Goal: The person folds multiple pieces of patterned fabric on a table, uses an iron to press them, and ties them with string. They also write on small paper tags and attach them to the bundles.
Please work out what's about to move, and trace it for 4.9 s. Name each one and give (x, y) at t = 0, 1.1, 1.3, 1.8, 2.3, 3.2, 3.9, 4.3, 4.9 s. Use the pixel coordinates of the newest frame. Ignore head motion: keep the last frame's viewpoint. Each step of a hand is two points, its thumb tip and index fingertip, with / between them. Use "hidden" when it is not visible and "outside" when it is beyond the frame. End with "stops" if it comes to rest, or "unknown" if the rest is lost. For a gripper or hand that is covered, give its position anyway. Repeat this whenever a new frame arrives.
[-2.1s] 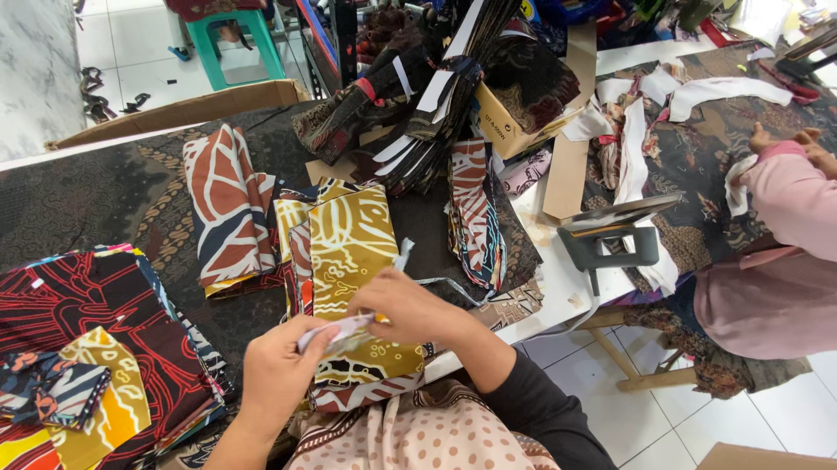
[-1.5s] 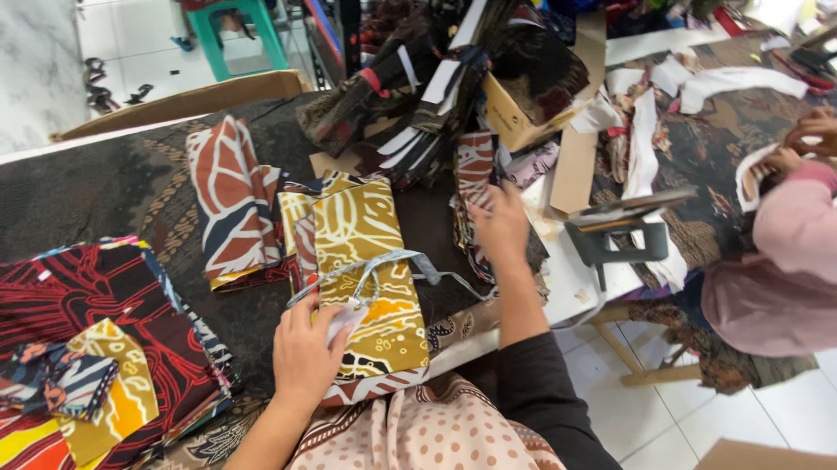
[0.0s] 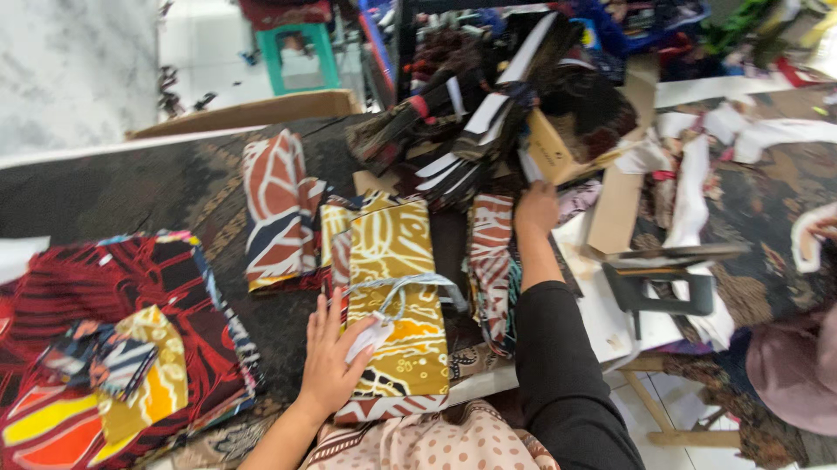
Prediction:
black pen: hidden (447, 349) (448, 391) (439, 321) (434, 327) (430, 328) (464, 329) (424, 369) (477, 290)
left hand: (369, 348)/(372, 318) (376, 379)/(376, 353) (397, 415)/(390, 407) (364, 337)/(369, 309) (365, 333)/(373, 308) (365, 333)/(371, 307) (355, 347)/(331, 297) (373, 427)/(321, 351) (376, 374)/(356, 317)
right hand: (524, 188)/(534, 185) (442, 352)/(441, 346) (441, 380)/(442, 376) (407, 325)/(409, 321) (401, 326)/(407, 324) (399, 324)/(404, 321) (429, 328)/(432, 320) (403, 372)/(405, 365) (482, 286)/(475, 291)

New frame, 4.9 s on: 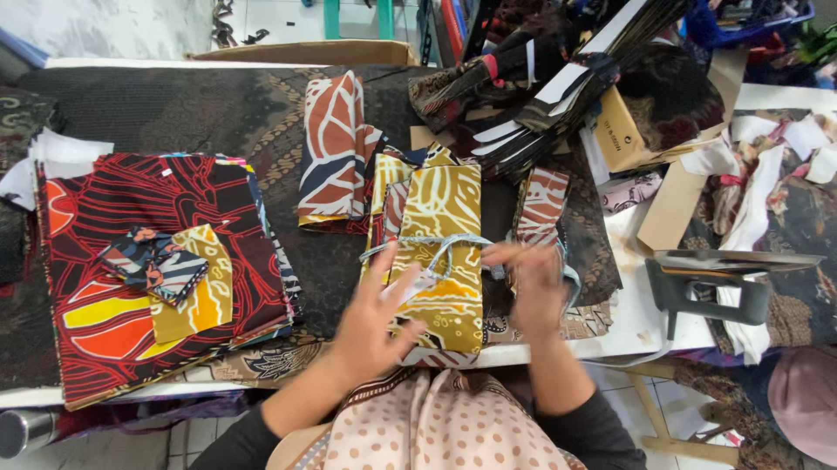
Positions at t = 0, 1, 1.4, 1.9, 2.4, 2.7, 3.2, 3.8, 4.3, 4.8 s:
tied mustard-yellow fabric bundle: (426, 253) (426, 253) (426, 253) (426, 253) (419, 260) (424, 262) (422, 272) (406, 162) (420, 158) (420, 158)
white paper tag on string: (408, 286) (408, 286) (408, 286) (408, 286) (408, 286) (403, 294) (396, 306) (399, 191) (411, 188) (411, 188)
black pen: (523, 266) hidden hidden hidden hidden hidden hidden (573, 214) stops
folded brown leaf-print fabric: (336, 151) (336, 151) (336, 151) (336, 151) (336, 151) (336, 151) (336, 151) (336, 151) (336, 151) (322, 163)
stack of narrow patterned fabric strips: (540, 228) (540, 228) (540, 228) (540, 228) (540, 228) (540, 228) (540, 228) (540, 228) (531, 245) (537, 244)
light blue fabric string: (573, 282) (573, 282) (573, 282) (573, 282) (573, 282) (573, 282) (573, 282) (530, 257) (496, 237) (505, 237)
left hand: (415, 330)/(403, 272) (357, 256)/(333, 218) (359, 253)/(335, 213) (354, 259)/(338, 229) (408, 265)/(400, 229) (393, 243)/(385, 225) (399, 258)/(364, 226) (390, 178)/(357, 132) (340, 177)/(318, 146) (319, 184)/(310, 184)
right hand: (531, 262)/(521, 267) (569, 184)/(569, 178) (592, 180)/(603, 172) (584, 175)/(595, 174) (467, 259)/(476, 246) (473, 252)/(483, 246) (456, 281)/(463, 279) (444, 173)/(451, 174) (500, 265)/(504, 237) (515, 251)/(508, 223)

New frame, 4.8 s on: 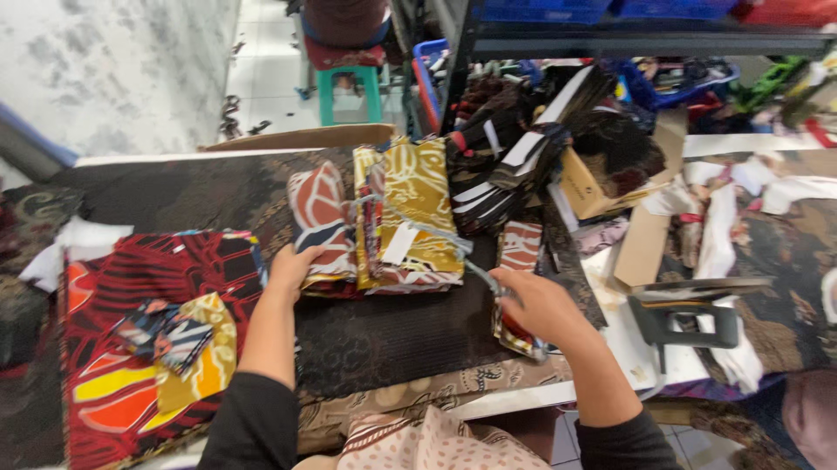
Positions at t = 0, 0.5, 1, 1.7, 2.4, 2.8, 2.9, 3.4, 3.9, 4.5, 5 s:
small white paper slip: hidden hidden (562, 195) (473, 264) (405, 354) (391, 360) (380, 349) (398, 329) (401, 346) (388, 352) (391, 367)
small blue thread snips: hidden hidden hidden hidden hidden (563, 176) (559, 196) (413, 355) (421, 348) (423, 350) (423, 367)
folded brown leaf-print fabric: (323, 228) (304, 253) stops
light blue fabric string: (492, 283) (505, 315) stops
left hand: (320, 247)/(312, 248) (357, 353)/(337, 318) (368, 370)/(355, 339) (380, 357)/(379, 329) (401, 348)/(403, 336) (395, 355)/(391, 356) (378, 344)/(381, 332) (398, 324)/(395, 322) (395, 330)/(395, 321) (387, 342)/(373, 312) (390, 364)/(384, 328)
right hand: (500, 296)/(492, 270) (580, 217)/(576, 211) (572, 205)/(575, 200) (495, 274)/(491, 272) (512, 213)/(523, 190) (537, 204)/(545, 198) (568, 212)/(570, 205) (414, 345)/(407, 325) (403, 351)/(408, 340) (412, 367)/(427, 367) (420, 392)/(432, 392)

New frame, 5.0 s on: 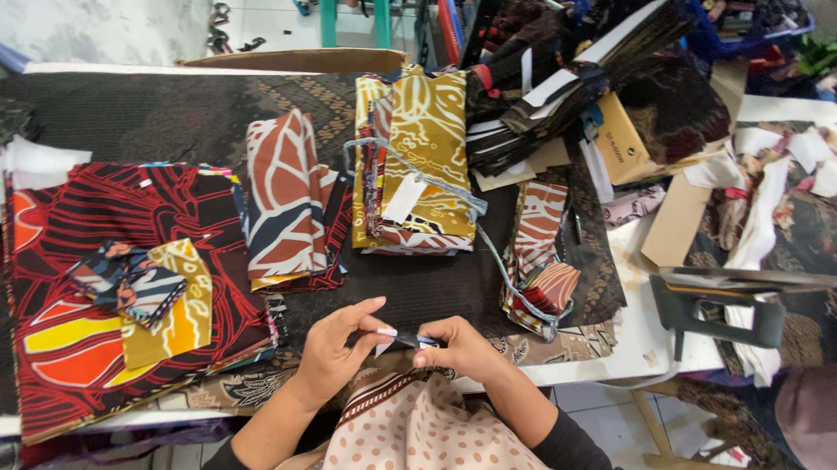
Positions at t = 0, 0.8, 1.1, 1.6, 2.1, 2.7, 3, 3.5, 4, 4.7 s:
white paper tag on string: (404, 198) (404, 198) (404, 198) (404, 198) (404, 198) (399, 204) (396, 206) (388, 179) (384, 166) (384, 166)
black pen: (577, 227) (577, 227) (525, 274) (444, 346) (648, 309) (462, 243) (464, 246) (463, 251) (462, 270) (445, 288)
small white paper slip: (385, 339) (356, 317) (373, 310) (379, 303) (379, 303) (379, 303) (379, 303) (379, 303) (385, 295) (392, 278)
small blue thread snips: (418, 341) (585, 186) (582, 175) stops
left hand: (383, 336)/(378, 299) (351, 303)/(342, 284) (366, 326)/(361, 303) (414, 363)/(405, 332) (356, 345)/(362, 346) (408, 184)/(406, 185) (389, 197)/(388, 195) (373, 162)/(377, 153) (357, 333)/(371, 304) (368, 277)/(369, 267)
right hand: (413, 363)/(425, 362) (570, 203)/(594, 190) (581, 202)/(599, 200) (440, 348)/(435, 346) (589, 306)/(581, 289) (446, 238)/(453, 228) (449, 240)/(457, 228) (448, 240)/(454, 228) (445, 259)/(445, 237) (408, 280)/(407, 274)

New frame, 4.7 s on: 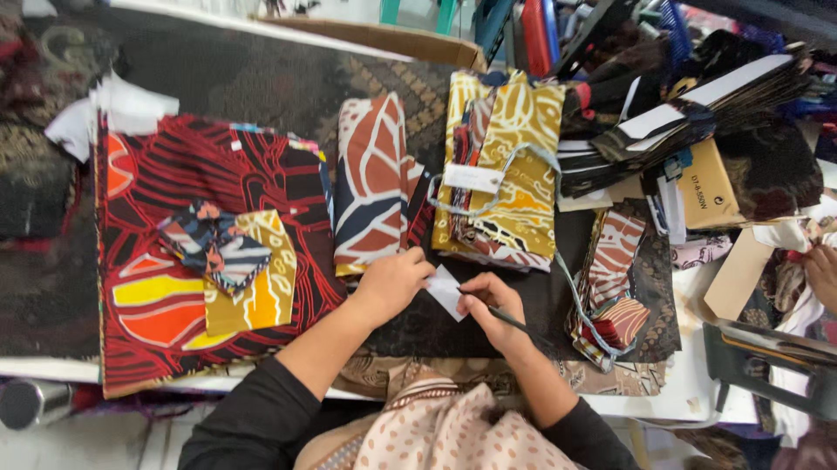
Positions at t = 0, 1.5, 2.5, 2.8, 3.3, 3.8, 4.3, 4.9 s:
black pen: (497, 313) (478, 334) stops
right hand: (465, 299)/(464, 292) (442, 309)/(448, 304) (444, 308)/(449, 304) stops

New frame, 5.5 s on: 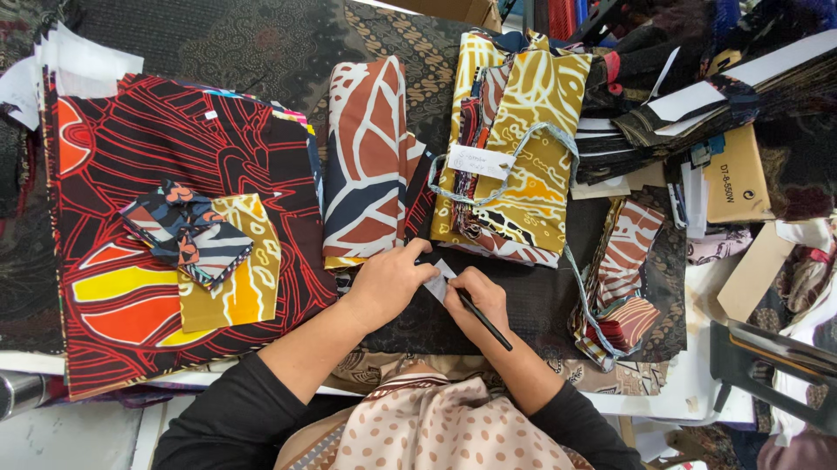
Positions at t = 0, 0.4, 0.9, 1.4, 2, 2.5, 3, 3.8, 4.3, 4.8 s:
black pen: (481, 317) (486, 331) (509, 313) (505, 306) (498, 328) (491, 328) (497, 323) (495, 314) (495, 333) (497, 321)
left hand: (419, 277)/(432, 273) (421, 279)/(433, 274) (421, 278)/(434, 274) (429, 285)/(438, 269) (429, 286)/(437, 272) (428, 286)/(438, 272) (428, 286)/(437, 271) (427, 284)/(437, 270) (434, 295)/(437, 277) (435, 296)/(436, 278)
right hand: (447, 286)/(454, 284) (446, 303)/(452, 300) (468, 279)/(473, 275) (462, 296)/(459, 289) (456, 305)/(458, 299) (454, 304)/(455, 298) (460, 296)/(460, 291) (461, 291)/(462, 285) (455, 305)/(456, 300) (466, 290)/(467, 286)

